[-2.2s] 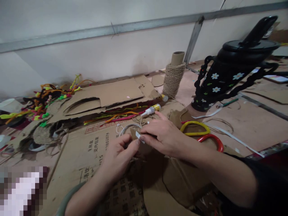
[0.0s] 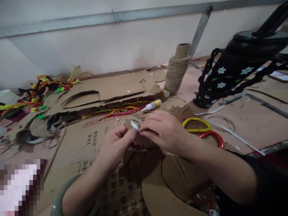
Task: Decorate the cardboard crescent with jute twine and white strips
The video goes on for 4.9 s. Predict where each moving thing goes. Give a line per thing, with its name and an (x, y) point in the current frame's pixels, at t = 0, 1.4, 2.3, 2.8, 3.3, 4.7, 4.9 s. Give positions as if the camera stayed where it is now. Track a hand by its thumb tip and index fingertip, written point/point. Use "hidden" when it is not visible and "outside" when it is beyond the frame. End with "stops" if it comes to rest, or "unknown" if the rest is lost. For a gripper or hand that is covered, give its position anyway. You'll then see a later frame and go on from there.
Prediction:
left hand: (141, 130)/(138, 137) (141, 131)/(138, 140) (141, 130)/(137, 136) (135, 125)/(134, 130) (135, 128)/(135, 132) (139, 134)/(138, 132) (139, 133)/(139, 130)
right hand: (140, 132)/(142, 132) (144, 132)/(146, 135) (142, 131)/(141, 132) (143, 134)/(137, 131) (146, 126)/(139, 123) (144, 128)/(138, 125) (144, 129)/(137, 126)

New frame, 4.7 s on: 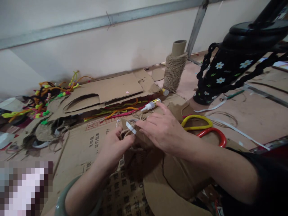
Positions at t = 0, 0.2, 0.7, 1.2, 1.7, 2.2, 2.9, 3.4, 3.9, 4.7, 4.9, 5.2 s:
left hand: (139, 134)/(137, 132) (138, 133)/(138, 130) (137, 132)/(138, 133) (137, 134)/(134, 140) (137, 136)/(133, 142) (137, 137)/(133, 143) (136, 134)/(136, 138) (137, 137)/(138, 138) (137, 136)/(135, 139) (137, 136)/(138, 139) (138, 136)/(134, 143) (136, 135)/(135, 139)
right hand: (143, 128)/(137, 125) (143, 129)/(136, 126) (143, 124)/(137, 122) (141, 128)/(139, 124) (141, 127)/(140, 125) (140, 129)/(140, 126) (141, 128)/(140, 129) (142, 129)/(143, 133) (140, 129)/(142, 131) (144, 128)/(144, 133) (144, 128)/(144, 132) (142, 123)/(143, 127)

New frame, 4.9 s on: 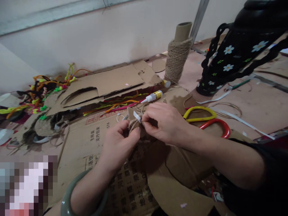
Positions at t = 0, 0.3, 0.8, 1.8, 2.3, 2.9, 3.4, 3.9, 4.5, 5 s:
cardboard crescent with jute twine and white strips: (144, 131) (145, 129) (145, 130) (146, 132) (146, 134) (146, 131) (144, 136) (142, 137) stops
left hand: (139, 129)/(136, 136) (138, 127)/(137, 132) (138, 127)/(138, 133) (139, 130)/(137, 138) (140, 130)/(137, 139) (140, 129)/(140, 134) (136, 123)/(137, 127) (135, 122)/(135, 129) (140, 126)/(137, 128) (143, 127)/(139, 129)
right hand: (146, 120)/(146, 124) (144, 115)/(145, 119) (142, 121)/(143, 122) (145, 124)/(146, 125) (144, 126)/(145, 126) (144, 123)/(145, 126) (143, 130)/(144, 130) (142, 133)/(144, 131) stops

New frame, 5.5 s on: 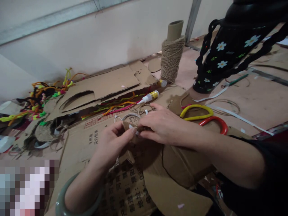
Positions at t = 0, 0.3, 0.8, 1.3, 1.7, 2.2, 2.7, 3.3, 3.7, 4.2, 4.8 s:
cardboard crescent with jute twine and white strips: (140, 140) (143, 133) (145, 133) (145, 133) (144, 130) (142, 133) (142, 132) (141, 134) stops
left hand: (137, 128)/(136, 131) (129, 123)/(137, 127) (140, 132)/(140, 136) (141, 133)/(142, 135) (138, 130)/(138, 134) (137, 131)/(139, 134) (137, 131)/(140, 132) (138, 133)/(135, 140) (139, 133)/(138, 137) (139, 133)/(138, 136) (140, 135)/(135, 140)
right hand: (140, 132)/(140, 131) (140, 124)/(140, 126) (139, 121)/(141, 126) (140, 123)/(140, 126) (139, 116)/(138, 118) (138, 123)/(139, 124) (139, 121)/(140, 123) (141, 123)/(143, 127) (143, 122)/(144, 126) (140, 123)/(142, 126) (143, 123)/(145, 127)

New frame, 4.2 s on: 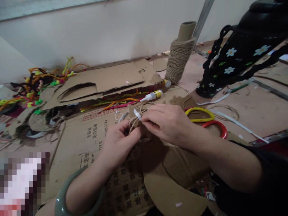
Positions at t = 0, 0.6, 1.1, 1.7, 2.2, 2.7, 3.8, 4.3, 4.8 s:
cardboard crescent with jute twine and white strips: (144, 130) (145, 132) (145, 130) (145, 130) (148, 128) (149, 123) (149, 123) (148, 131) (152, 135)
left hand: (143, 130)/(141, 133) (143, 132)/(138, 137) (143, 131)/(141, 134) (142, 129)/(140, 134) (141, 127)/(142, 131) (142, 129)/(143, 133) (145, 134)/(144, 141) (145, 132)/(144, 138) (148, 139)/(148, 145)
right hand: (145, 120)/(146, 123) (148, 120)/(149, 125) (149, 120)/(149, 124) (149, 119)/(149, 122) (144, 114)/(143, 112) (144, 124)/(142, 120) (143, 126)/(146, 124) (143, 121)/(144, 123) (143, 119)/(144, 121)

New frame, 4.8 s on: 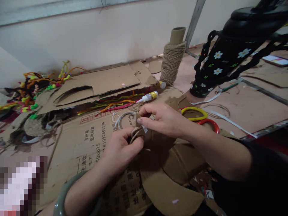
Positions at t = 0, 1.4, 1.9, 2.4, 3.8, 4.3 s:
cardboard crescent with jute twine and white strips: (148, 134) (141, 128) (141, 129) (140, 129) stops
left hand: (144, 139)/(144, 144) (136, 128)/(134, 134) (136, 128)/(133, 135) (137, 129)/(134, 136) (133, 125)/(134, 127) (132, 125)/(132, 129)
right hand: (139, 119)/(140, 122) (138, 119)/(139, 121) (139, 117)/(139, 119) (140, 121)/(140, 122) (136, 119)/(131, 115) (137, 120)/(133, 117)

